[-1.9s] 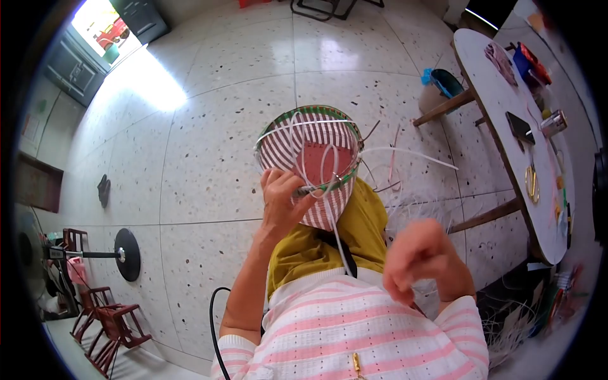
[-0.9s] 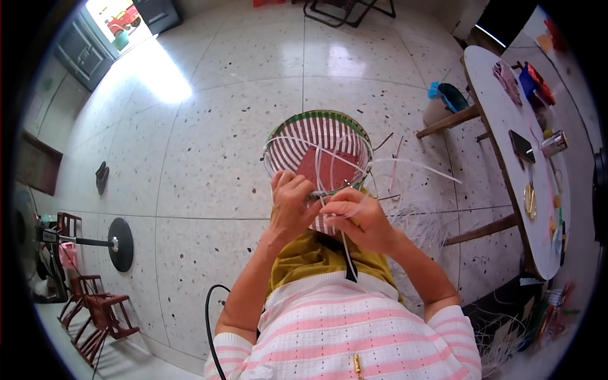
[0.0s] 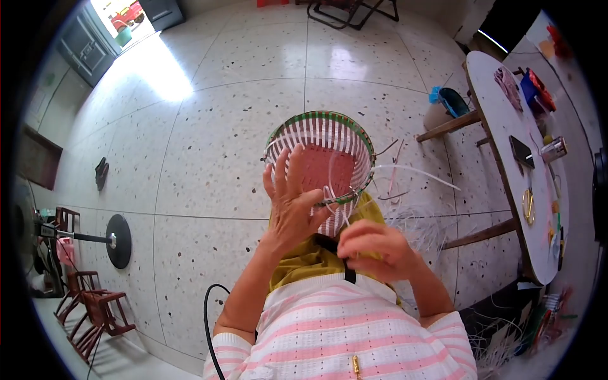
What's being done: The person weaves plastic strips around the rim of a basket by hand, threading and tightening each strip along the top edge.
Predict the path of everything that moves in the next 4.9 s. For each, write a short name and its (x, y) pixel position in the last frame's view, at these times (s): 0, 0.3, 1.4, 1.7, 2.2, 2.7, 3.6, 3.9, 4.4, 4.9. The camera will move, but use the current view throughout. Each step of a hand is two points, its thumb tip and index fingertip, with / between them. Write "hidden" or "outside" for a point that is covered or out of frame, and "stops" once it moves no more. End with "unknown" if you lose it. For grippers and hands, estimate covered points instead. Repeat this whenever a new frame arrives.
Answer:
red and white woven basket with green rim: (320, 165) (319, 165) (321, 166) (321, 165) (321, 167) (320, 168) (322, 169) (326, 175) stops
long white plastic weaving strip: (346, 223) (347, 219) (364, 220) (356, 220) (370, 271) (346, 212) (354, 172) (368, 211) (384, 227) (383, 229)
left hand: (331, 206)/(317, 201) (330, 206)/(316, 200) (328, 208)/(317, 202) (321, 204)/(323, 196) (326, 202)/(323, 199) (319, 198)/(312, 180) (324, 220)/(323, 216) (328, 242)/(324, 232) (327, 249)/(326, 240) (324, 248)/(325, 240)
right hand: (350, 267)/(346, 258) (338, 214)/(344, 210) (364, 218)/(360, 223) (364, 218)/(361, 204) (506, 257)/(493, 265) (346, 207)/(360, 233) (332, 193)/(331, 195) (332, 212)/(332, 213) (330, 230)/(331, 229) (331, 231)/(333, 229)

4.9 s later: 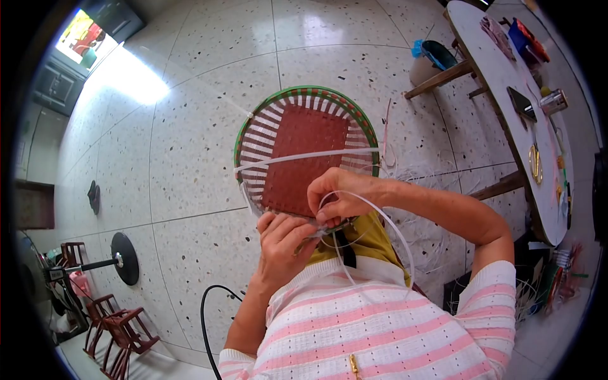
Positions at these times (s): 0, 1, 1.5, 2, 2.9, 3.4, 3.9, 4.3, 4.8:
red and white woven basket with green rim: (307, 159) (303, 153) (303, 154) (303, 152) (300, 151) (298, 153) (301, 153) (298, 152) (289, 148)
long white plastic weaving strip: (378, 209) (400, 171) (386, 170) (352, 151) (428, 234) (362, 223) (298, 147) (299, 150) (344, 241)
left hand: (315, 239)/(313, 231) (306, 219)/(304, 209) (308, 212)/(300, 200) (311, 205)/(300, 194) (310, 196)/(298, 195) (308, 195)/(299, 197) (316, 205)/(303, 197) (316, 199)/(300, 195) (308, 183)/(290, 180)
right hand: (319, 219)/(320, 217) (314, 201)/(315, 198) (310, 199)/(309, 194) (309, 189)/(309, 185) (525, 342)/(520, 338) (332, 218)/(328, 211) (300, 176)/(308, 175) (322, 181)/(319, 171) (400, 279)/(402, 267)

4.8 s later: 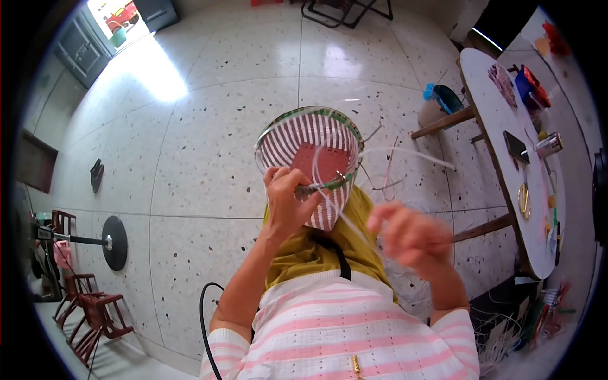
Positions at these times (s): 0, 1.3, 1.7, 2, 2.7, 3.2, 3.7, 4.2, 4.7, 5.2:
red and white woven basket with green rim: (310, 161) (285, 158) (286, 158) (291, 159) (301, 166) (304, 166) stops
long white plastic weaving strip: (356, 228) (448, 196) (455, 199) (450, 195) (356, 275) (376, 177) (373, 186) (375, 192) (376, 193) (370, 184)
left hand: (321, 194)/(306, 189) (306, 170)/(284, 131) (314, 171)/(299, 132) (317, 174)/(311, 158) (309, 202)/(308, 190) (306, 207)/(305, 194) (300, 207)/(304, 193) (301, 207)/(303, 195) (298, 206)/(302, 195) (304, 206)/(300, 195)

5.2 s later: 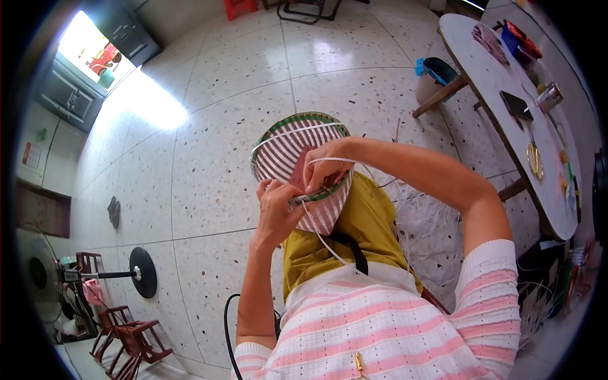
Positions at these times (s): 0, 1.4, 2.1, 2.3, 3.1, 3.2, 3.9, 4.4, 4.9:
long white plastic weaving strip: (369, 173) (348, 230) (376, 213) (378, 212) (360, 243) (360, 250) (351, 250) (354, 248) (359, 255)
left hand: (308, 207)/(302, 197) (303, 196)/(301, 192) (304, 196)/(300, 194) (303, 196)/(299, 194) (307, 181)/(308, 181) (310, 181)/(315, 170) (324, 193)/(319, 185) (326, 181)/(322, 179) (323, 184)/(320, 184)
right hand: (306, 194)/(310, 198) (378, 244)/(377, 245) (488, 251)/(491, 251) (507, 246)/(510, 246) (506, 228)/(508, 230) (500, 224)/(501, 226) (361, 200)/(367, 191) (336, 178)/(342, 180) (349, 159)/(352, 170)

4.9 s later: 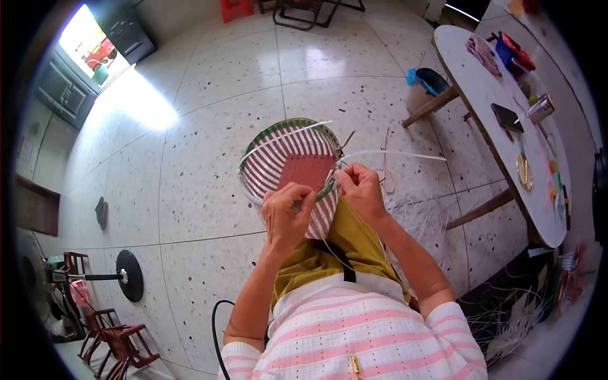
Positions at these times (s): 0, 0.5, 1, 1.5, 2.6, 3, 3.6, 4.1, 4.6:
red and white woven basket with green rim: (291, 173) (293, 172) (297, 172) (297, 171) (298, 172) (297, 172) (301, 172) (309, 170) (305, 170)
long white plastic weaving strip: (347, 266) (349, 268) (382, 255) (384, 258) (379, 248) (378, 245) (390, 236) (330, 248) (348, 251)
left hand: (312, 195)/(309, 195) (314, 196)/(310, 197) (319, 211)/(313, 198) (318, 213)/(315, 201) (312, 208)/(310, 195) (310, 210)/(308, 195) (306, 207)/(301, 194) stops
right hand: (338, 170)/(341, 181) (338, 171)/(342, 178) (336, 187)/(339, 185) (332, 193)/(336, 187) (332, 194)/(320, 194) (326, 195)/(318, 195) (338, 166)/(333, 165) (312, 224)/(314, 230) (322, 225)/(333, 238)

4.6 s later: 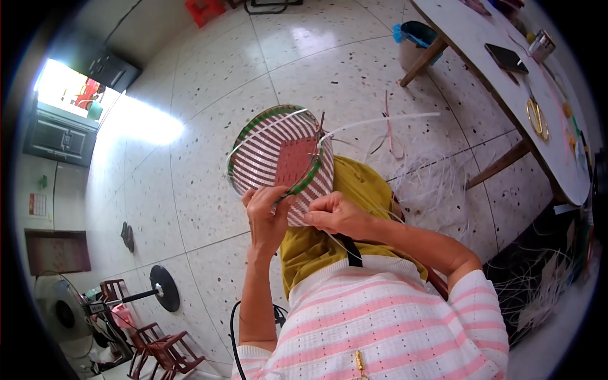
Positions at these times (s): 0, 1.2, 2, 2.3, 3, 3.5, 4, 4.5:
red and white woven basket with green rim: (281, 161) (274, 174) (276, 177) (282, 178) (292, 180) stops
long white plastic weaving strip: (337, 240) (332, 169) (310, 177) (427, 120) (426, 88) (437, 100) (443, 112) (442, 134)
left hand: (291, 197)/(286, 191) (298, 211)/(284, 208) (302, 222)/(289, 217) (308, 233)/(292, 228) (319, 247)/(301, 245) (320, 251)/(303, 247) (319, 251)/(302, 247) (318, 250)/(297, 244)
right hand: (304, 217)/(320, 228) (308, 53)/(275, 51) (283, 201)/(284, 197) (291, 217)/(294, 212) (302, 239)/(304, 235) (302, 240)/(306, 235) (302, 242)/(304, 239) (301, 243)/(300, 242)

